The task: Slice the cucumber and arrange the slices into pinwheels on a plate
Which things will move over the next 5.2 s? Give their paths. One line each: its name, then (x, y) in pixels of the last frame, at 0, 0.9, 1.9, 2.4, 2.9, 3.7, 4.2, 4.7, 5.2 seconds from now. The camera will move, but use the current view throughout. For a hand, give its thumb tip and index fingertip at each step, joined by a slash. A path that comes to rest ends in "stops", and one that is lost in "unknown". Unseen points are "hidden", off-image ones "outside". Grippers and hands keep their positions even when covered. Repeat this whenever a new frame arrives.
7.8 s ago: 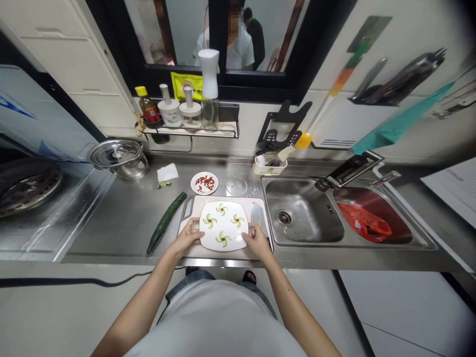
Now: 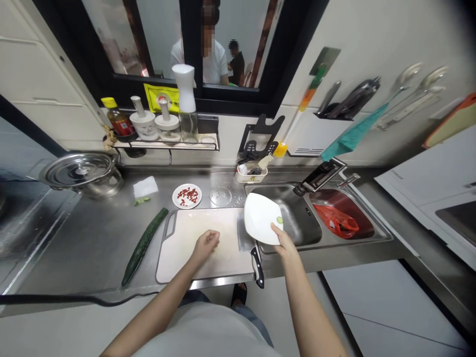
white square plate: (263, 218) (240, 212) (222, 196) stops
left hand: (218, 233)/(219, 236) (227, 223)/(225, 215) (208, 208)/(209, 202) (208, 206)/(208, 202) (207, 208)/(208, 203) (204, 214)/(203, 210) (175, 220)/(174, 215) (153, 229)/(146, 222) (154, 234)/(146, 225)
right hand: (269, 223)/(267, 220) (253, 211)/(252, 212) (232, 198)/(233, 198) (232, 198)/(233, 197) (231, 198)/(233, 197) (238, 204)/(238, 204) (249, 233)/(247, 234) (253, 238)/(263, 227) (244, 241)/(256, 227)

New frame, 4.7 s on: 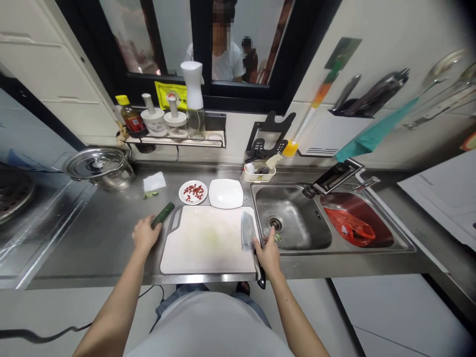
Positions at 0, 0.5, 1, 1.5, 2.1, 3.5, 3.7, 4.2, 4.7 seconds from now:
long green cucumber: (150, 229) (150, 231) (150, 227) (183, 237) (181, 240) (181, 243) (181, 243) (180, 242) (179, 239)
black-handled cleaver: (251, 241) (251, 241) (250, 239) (251, 240) (251, 241) (229, 237) (226, 237) (225, 234) (221, 231)
left hand: (159, 223)/(153, 215) (160, 227)/(153, 219) (159, 225)/(156, 216) (189, 240)/(191, 227) (189, 242)/(193, 232) (207, 234)/(210, 229) (210, 233)/(211, 230) (208, 232)/(214, 226) (207, 230)/(214, 224)
right hand: (256, 238)/(268, 227) (247, 241)/(260, 228) (250, 245)/(253, 237) (253, 250)/(258, 242) (252, 250)/(255, 245) (232, 244)/(230, 244) (229, 245)/(227, 244) (228, 243)/(226, 243) (225, 243)/(224, 242)

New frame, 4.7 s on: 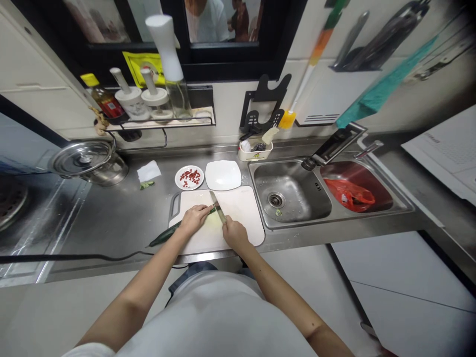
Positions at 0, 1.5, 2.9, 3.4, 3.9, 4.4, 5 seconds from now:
black-handled cleaver: (220, 212) (220, 216) (218, 213) (218, 213) (219, 216) (217, 211) (221, 222)
right hand: (226, 223)/(226, 222) (227, 229)/(225, 226) (224, 225)/(221, 222) (224, 225)/(221, 222) (226, 230)/(223, 227) (222, 222)/(220, 219) (228, 235)/(226, 232)

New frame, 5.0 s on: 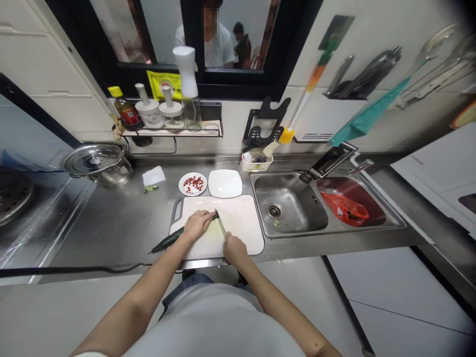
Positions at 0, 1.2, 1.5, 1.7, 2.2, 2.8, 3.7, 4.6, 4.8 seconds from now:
black-handled cleaver: (222, 228) (223, 222) (225, 222) (226, 221) (229, 227) (231, 228) (234, 224) (223, 218) (223, 219)
thin round cucumber slice: hidden hidden hidden hidden (214, 215) (194, 203) hidden (189, 201) (189, 201)
left hand: (211, 218)/(216, 213) (211, 224)/(217, 217) (210, 223)/(213, 218) (202, 214)/(202, 211) (213, 216)/(212, 209) (194, 203)/(191, 203) (186, 201)/(187, 201) (215, 220)/(218, 217) (215, 221)/(219, 218)
right hand: (229, 241)/(226, 239) (230, 234)/(229, 233) (234, 232)/(232, 229) (236, 232)/(234, 224) (237, 233)/(235, 221) (242, 238)/(240, 224) (244, 236)/(242, 224) (229, 229)/(227, 230) (228, 229)/(226, 230)

